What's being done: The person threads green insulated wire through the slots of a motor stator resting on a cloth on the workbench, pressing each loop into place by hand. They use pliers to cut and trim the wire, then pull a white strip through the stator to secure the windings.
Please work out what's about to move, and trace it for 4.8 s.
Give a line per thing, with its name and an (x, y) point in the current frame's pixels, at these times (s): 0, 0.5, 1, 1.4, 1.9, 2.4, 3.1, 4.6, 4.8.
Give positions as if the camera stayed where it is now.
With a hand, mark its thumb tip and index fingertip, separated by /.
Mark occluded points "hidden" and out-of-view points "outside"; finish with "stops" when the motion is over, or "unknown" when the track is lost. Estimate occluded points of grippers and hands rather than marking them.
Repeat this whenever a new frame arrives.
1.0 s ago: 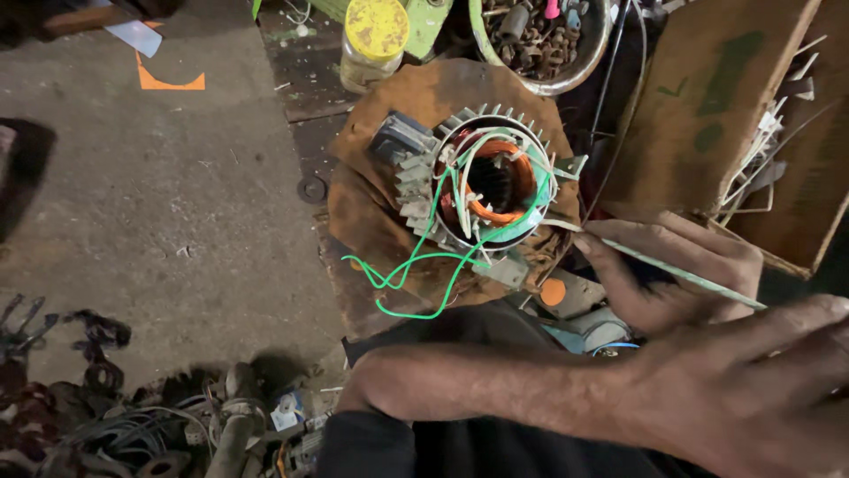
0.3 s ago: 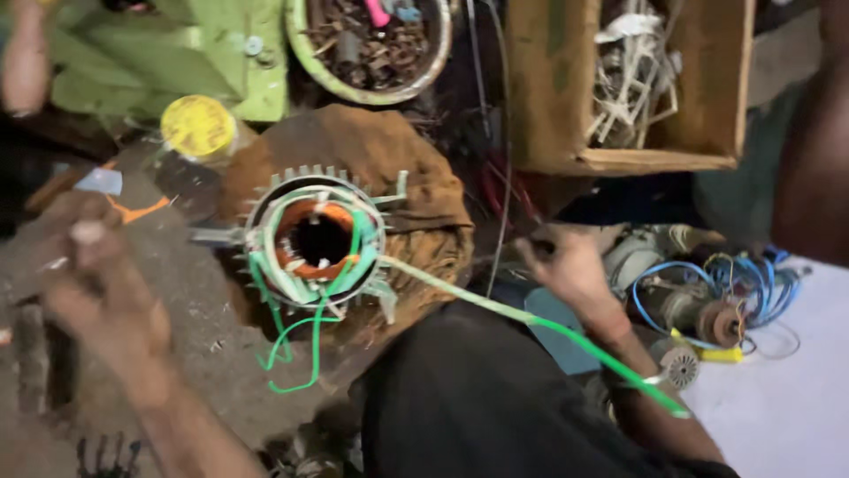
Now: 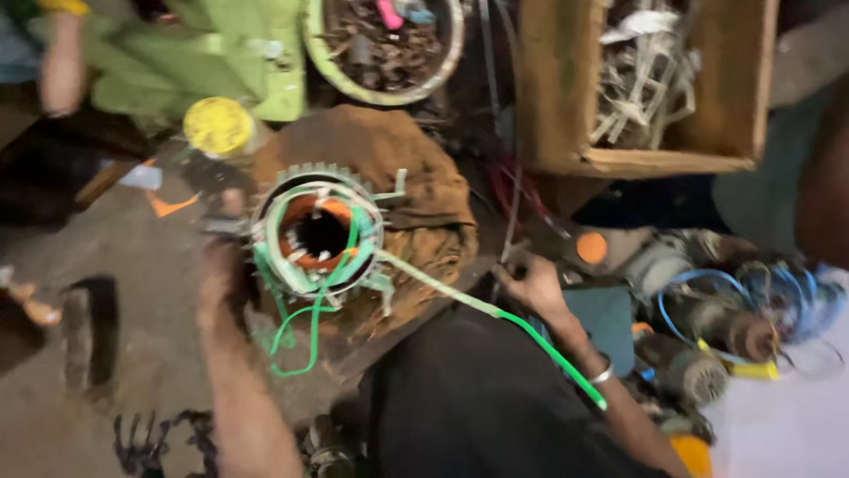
motor stator with copper windings and green leads: (318, 234) (356, 239) (420, 208) (379, 234) stops
long white insulating sleeve: (516, 179) (497, 185) (428, 248) (437, 272) (463, 311) (410, 424) (415, 408) (176, 261) (185, 271)
left hand: (228, 198)/(263, 225) (259, 289)/(289, 277) (359, 308)/(344, 290) (444, 323)/(441, 317) (442, 339)/(432, 348) (426, 375)/(405, 369) (394, 460)/(358, 452) (548, 406)/(554, 397) (547, 423)/(553, 419)
right hand: (493, 265)/(508, 266) (599, 245)/(582, 216) (550, 264)/(544, 256) (504, 291)/(514, 280) (551, 292)/(558, 256) (498, 368)/(473, 362) (566, 306)/(576, 282) (557, 391)/(509, 336) (556, 393)/(511, 337)

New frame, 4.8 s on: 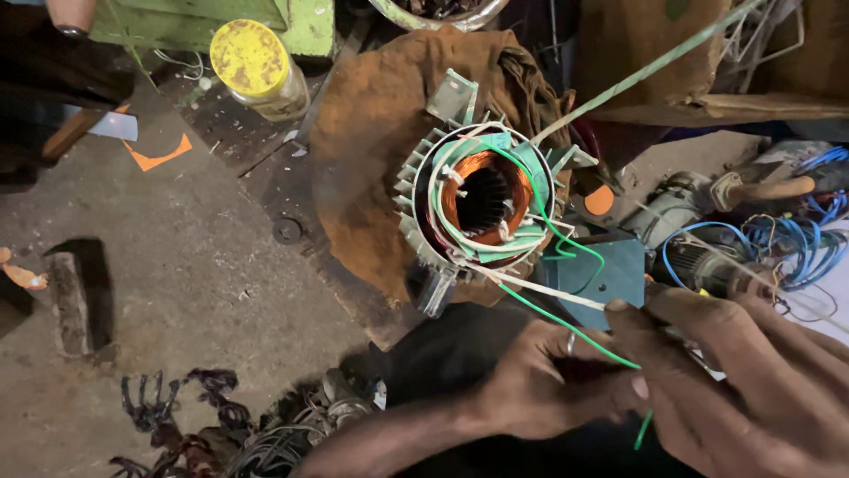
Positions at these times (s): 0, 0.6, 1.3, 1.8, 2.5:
long white insulating sleeve: (677, 335) (667, 334) (667, 325) (634, 328) (635, 327)
left hand: (638, 393)/(643, 388) (639, 372)/(649, 360) (648, 358)/(651, 361) (642, 351)/(640, 344) (627, 340)/(622, 340)
right hand: (668, 367)/(626, 311) (664, 413)/(601, 309) (659, 401)/(606, 317) (675, 385)/(654, 322) (675, 355)/(691, 338)

